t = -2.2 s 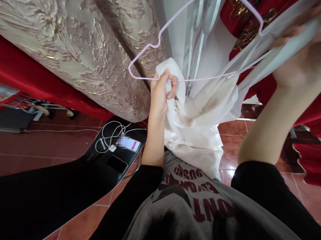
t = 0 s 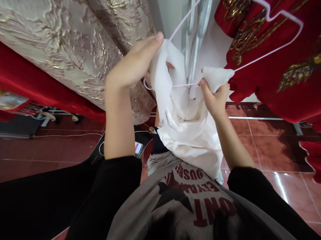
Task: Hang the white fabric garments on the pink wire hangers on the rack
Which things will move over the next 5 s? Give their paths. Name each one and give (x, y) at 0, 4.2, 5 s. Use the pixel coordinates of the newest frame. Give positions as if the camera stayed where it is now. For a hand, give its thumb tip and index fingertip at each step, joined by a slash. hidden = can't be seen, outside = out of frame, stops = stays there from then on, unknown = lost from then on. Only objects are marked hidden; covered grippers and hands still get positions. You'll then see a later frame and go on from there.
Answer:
pink wire hanger: (226, 40) (216, 41) (212, 42)
left hand: (164, 42)/(170, 54) (176, 77)/(153, 55) (159, 59)/(149, 45)
right hand: (201, 82)/(200, 79) (187, 78)/(188, 77) (191, 81)/(186, 81)

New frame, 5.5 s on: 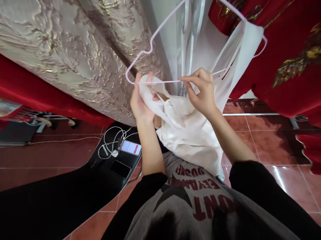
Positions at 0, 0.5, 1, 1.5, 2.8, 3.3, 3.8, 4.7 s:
pink wire hanger: (198, 41) (199, 40) (199, 41) (200, 40) (201, 40) (203, 39) (208, 38) (218, 40)
left hand: (136, 83)/(146, 75) (154, 76)/(159, 82) (155, 77)/(159, 82) (155, 76)/(160, 83) (159, 76)/(163, 84) (157, 77)/(162, 81) (159, 75)/(165, 83) (148, 66)/(143, 40)
right hand: (187, 84)/(180, 81) (244, 70)/(239, 65) (220, 75)/(222, 73) (223, 74)/(224, 78) (262, 41)/(254, 54) (306, 11)/outside (210, 69)/(208, 63) (200, 75)/(198, 74)

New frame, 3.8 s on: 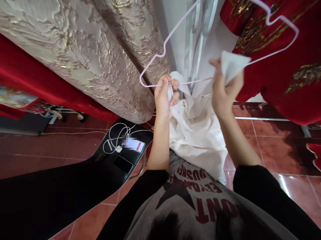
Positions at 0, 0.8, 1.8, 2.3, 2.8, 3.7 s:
white fabric garment: (198, 130) (194, 124) (196, 119) (194, 119) stops
pink wire hanger: (218, 39) (228, 41) hidden hidden (212, 37) (209, 41)
left hand: (166, 75)/(171, 83) (156, 66)/(153, 40) unknown
right hand: (218, 70)/(217, 64) (207, 76)/(205, 75) (292, 47)/(295, 29) (296, 3)/(268, 19) (247, 26)/(236, 38) (200, 81)/(195, 79)

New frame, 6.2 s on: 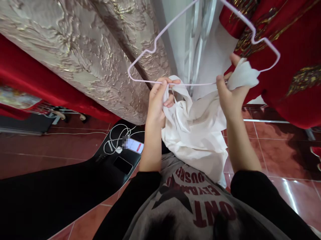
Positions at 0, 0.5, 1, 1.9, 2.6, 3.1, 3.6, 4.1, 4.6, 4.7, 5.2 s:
white fabric garment: (195, 127) (190, 127) (193, 123) (195, 120) (196, 120) (195, 121) (195, 122) (195, 123) (197, 122) stops
pink wire hanger: (205, 45) (208, 46) (208, 39) (209, 39) (214, 39) (207, 39) (215, 40) (209, 42) (196, 41) (194, 44) (198, 44)
left hand: (166, 80)/(168, 84) (128, 62)/(132, 37) (156, 40)/(164, 42) (152, 38)/(164, 40) (160, 59)/(171, 47) unknown

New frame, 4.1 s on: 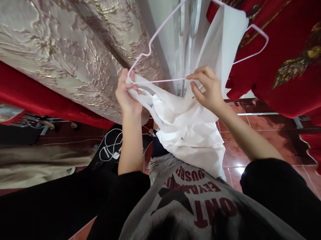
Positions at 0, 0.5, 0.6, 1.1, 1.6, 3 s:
pink wire hanger: (198, 40) (185, 39) (183, 42) (188, 42) (188, 40) (195, 44)
left hand: (132, 81)/(125, 70) (143, 71)/(140, 74) (144, 71)/(141, 75) (147, 73)/(143, 76) (146, 74)/(141, 77) (150, 75)/(148, 78)
right hand: (190, 85)/(186, 80) (210, 67)/(231, 53) (205, 67)/(216, 71) (251, 30)/(246, 33) (252, 28)/(257, 33) unknown

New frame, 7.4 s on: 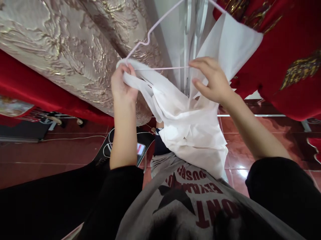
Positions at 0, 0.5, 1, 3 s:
pink wire hanger: (193, 33) (173, 36) (171, 41) (193, 40)
right hand: (190, 85)/(189, 71) (199, 81)/(193, 77) (215, 81)/(224, 71) (198, 82)/(197, 77)

